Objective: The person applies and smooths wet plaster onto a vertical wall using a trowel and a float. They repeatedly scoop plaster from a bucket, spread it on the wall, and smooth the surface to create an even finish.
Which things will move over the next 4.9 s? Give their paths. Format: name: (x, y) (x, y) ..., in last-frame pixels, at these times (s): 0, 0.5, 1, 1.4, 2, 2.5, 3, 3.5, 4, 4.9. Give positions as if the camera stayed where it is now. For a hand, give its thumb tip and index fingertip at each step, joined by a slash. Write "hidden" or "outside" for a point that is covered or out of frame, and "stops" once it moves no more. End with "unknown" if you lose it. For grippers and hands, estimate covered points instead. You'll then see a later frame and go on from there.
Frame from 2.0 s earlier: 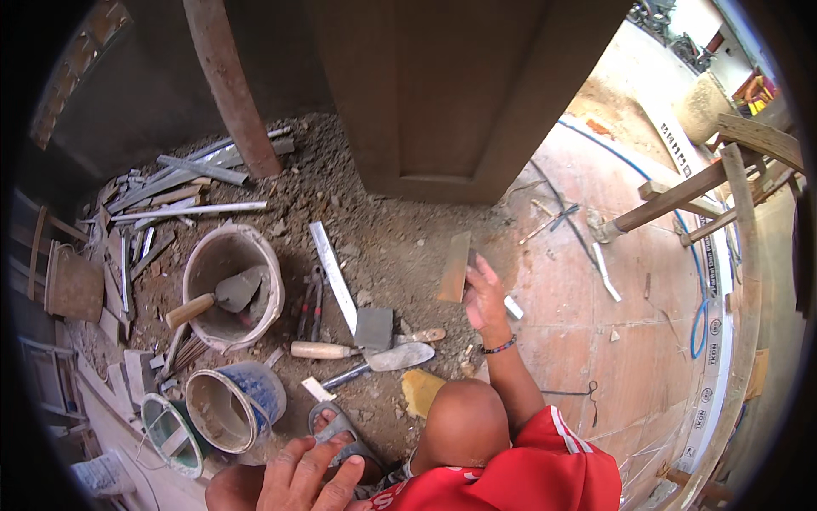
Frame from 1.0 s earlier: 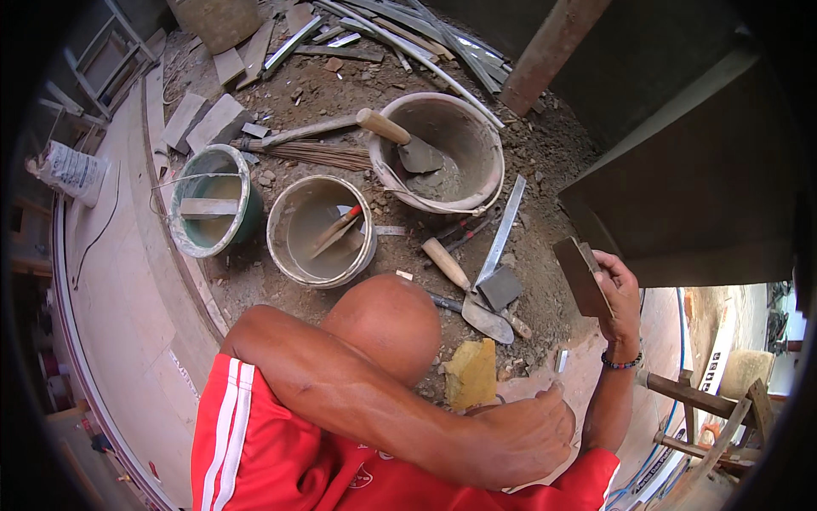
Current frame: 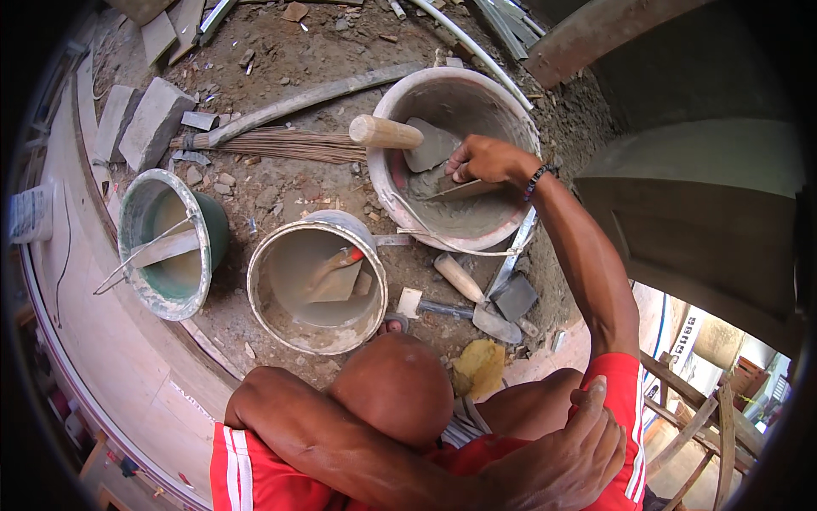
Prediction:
small wooden plastering float: (467, 189) (467, 196) (628, 285) (741, 347) (768, 333) (759, 342) (754, 322) (767, 331) (690, 343) (744, 318)
left hand: (588, 450)/(583, 431) (585, 452)/(582, 431) (576, 461)/(606, 438) (559, 442)/(591, 418) (580, 435)/(611, 413) (583, 437)/(608, 417) (578, 429)/(607, 405) (575, 421)/(607, 395) (620, 391)/(642, 360) (753, 320)/(758, 297)
right hand: (455, 180)/(450, 172) (460, 184)/(454, 184) (652, 286)/(621, 230) (733, 356)/(745, 351) (759, 342)/(770, 334) (750, 352)/(763, 347) (751, 319)/(761, 328) (764, 331)/(773, 340) (695, 357)/(702, 336) unknown

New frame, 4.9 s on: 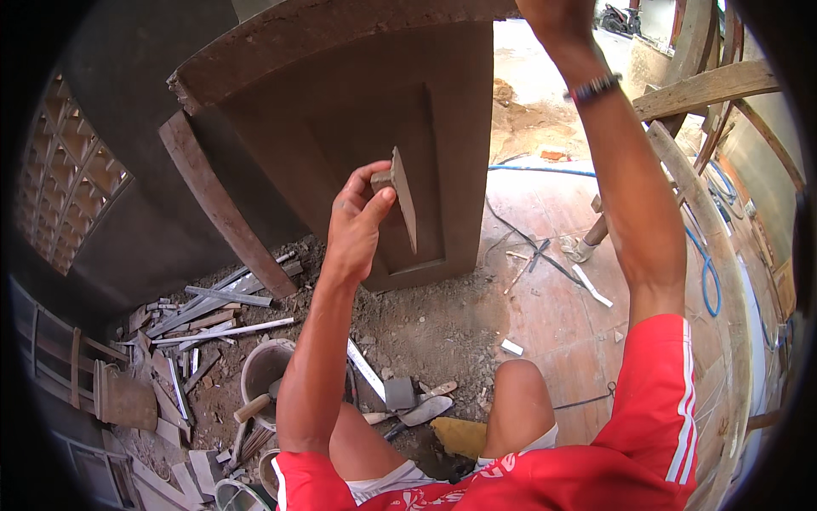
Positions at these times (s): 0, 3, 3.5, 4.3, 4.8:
small wooden plastering float: (401, 195) (441, 185) (468, 274) (463, 70) (456, 96)
left hand: (392, 187)/(386, 165) (419, 193)/(401, 168) (446, 275)/(452, 232) (389, 255)/(386, 232) (393, 266)/(390, 244)
right hand: outside outside (511, 254)/(442, 274) (457, 79)/(484, 69) (452, 104)/(476, 90)

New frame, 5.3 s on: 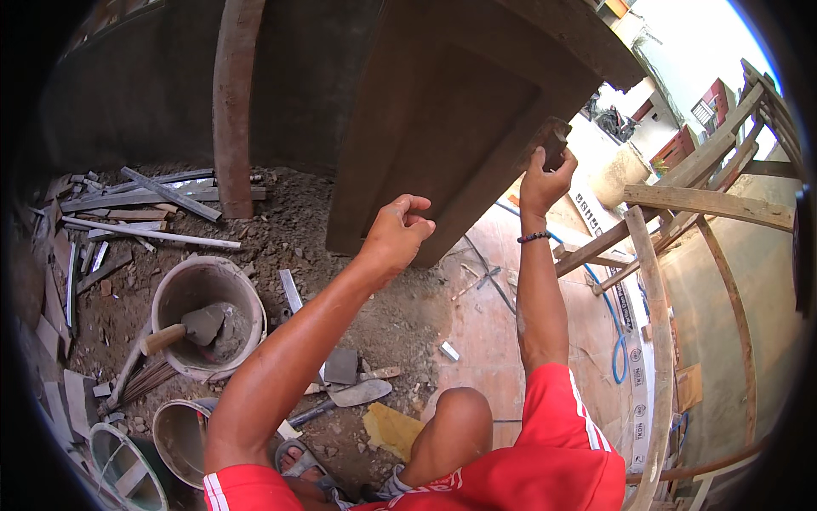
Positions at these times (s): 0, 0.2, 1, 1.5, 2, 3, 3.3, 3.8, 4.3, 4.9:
small wooden plastering float: (548, 144) (534, 125) (504, 206) (477, 251) (485, 128) (482, 125) (500, 115) (472, 156) (500, 112) (496, 131)
left hand: (431, 225)/(427, 208) (436, 231)/(432, 215) (455, 229)/(456, 212) (486, 232)/(487, 209) (486, 112)/(488, 97) (483, 108)/(487, 96) (505, 96)/(504, 84) (474, 137)/(477, 126) (504, 94)/(506, 84) (503, 114)/(505, 103)
right hand: (540, 149)/(558, 148) (529, 131)/(552, 125) (513, 207)/(517, 182) (476, 259)/(461, 249) (449, 366)/(443, 364) (449, 365)/(443, 362) (448, 365)/(443, 363) (443, 361)/(438, 357) unknown

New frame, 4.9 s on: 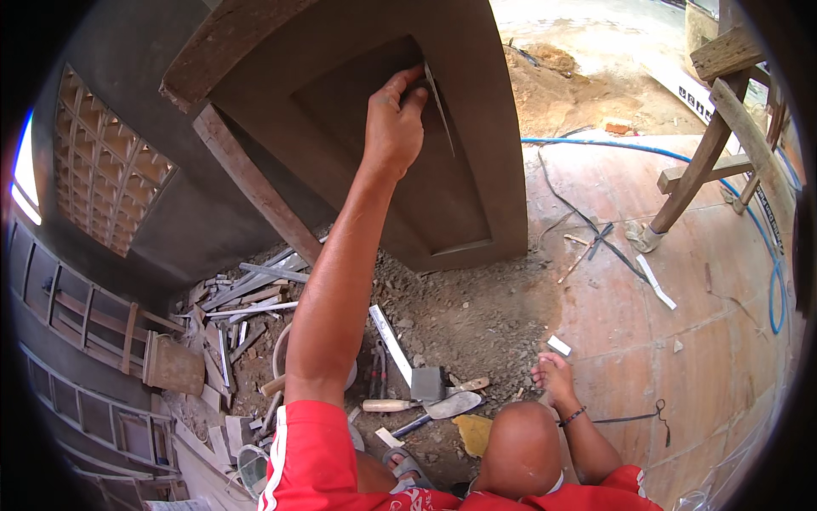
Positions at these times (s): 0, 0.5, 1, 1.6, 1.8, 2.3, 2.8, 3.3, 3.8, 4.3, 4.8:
small wooden plastering float: (438, 109) (421, 91) (446, 122) (434, 110) (443, 110) (468, 215) (472, 265) (462, 77) (509, 100) (505, 201) (459, 269)
left hand: (424, 88)/(427, 70) (400, 75)/(405, 57) (430, 108)/(434, 88) (415, 95)/(418, 74) (425, 91)/(426, 72) (439, 199)/(450, 175) (437, 242)/(459, 205) (385, 253)/(387, 224) (371, 263)/(378, 236) (410, 269)/(415, 244) (428, 261)/(443, 228)
right hand: (542, 360)/(538, 356) (551, 363)/(547, 360) (543, 362)/(540, 359) (549, 365)/(546, 362) (545, 364)/(543, 360) (543, 314)/(535, 307) (489, 266)/(470, 241) (482, 96)/(472, 67) (507, 116)/(527, 85) (499, 211)/(519, 178) (478, 280)/(454, 269)

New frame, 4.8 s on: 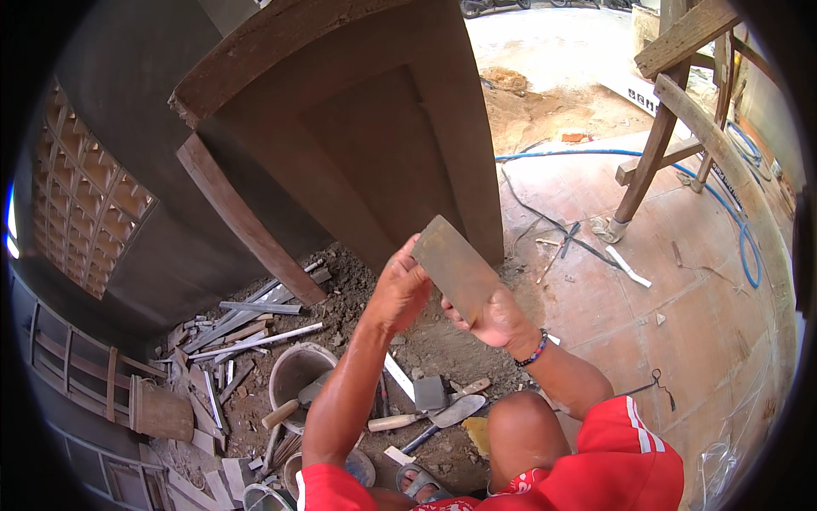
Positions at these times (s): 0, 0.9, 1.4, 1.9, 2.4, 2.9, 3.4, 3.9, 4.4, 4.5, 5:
small wooden plastering float: (456, 268) (431, 159) (420, 128) (403, 138) (407, 111) (434, 175) (433, 120) (429, 108) (414, 147) (405, 139) (431, 139)
left hand: (432, 260)/(438, 233) (418, 153)/(418, 135) (403, 119)/(402, 101) (387, 130)/(384, 110) (394, 98)/(390, 80) (421, 167)/(418, 147) (436, 120)/(417, 104) (433, 113)/(421, 91) (403, 142)/(396, 119) (396, 132)/(390, 110) (421, 133)/(417, 111)
right hand: (472, 278)/(449, 273) (523, 336)/(516, 335) (532, 339)/(525, 339) (530, 340)/(521, 340) (529, 340)/(521, 340) (522, 342)/(515, 343) (549, 342)/(542, 343) (550, 342)/(543, 342) (558, 339)/(552, 339) (556, 340)/(550, 340) (548, 343)/(541, 343)

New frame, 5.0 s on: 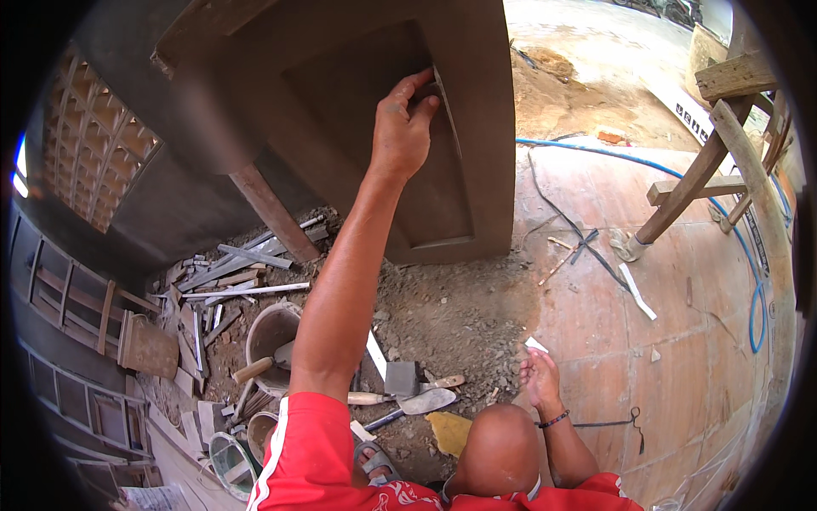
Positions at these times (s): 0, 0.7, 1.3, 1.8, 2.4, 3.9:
small wooden plastering float: (444, 107) (449, 114) (452, 88) (459, 83) (467, 66) hidden
left hand: (433, 99)/(433, 73) (435, 102)/(433, 77) (457, 97)/(436, 74) (461, 96)/(450, 71) (472, 81)/(470, 52) (464, 17)/outside

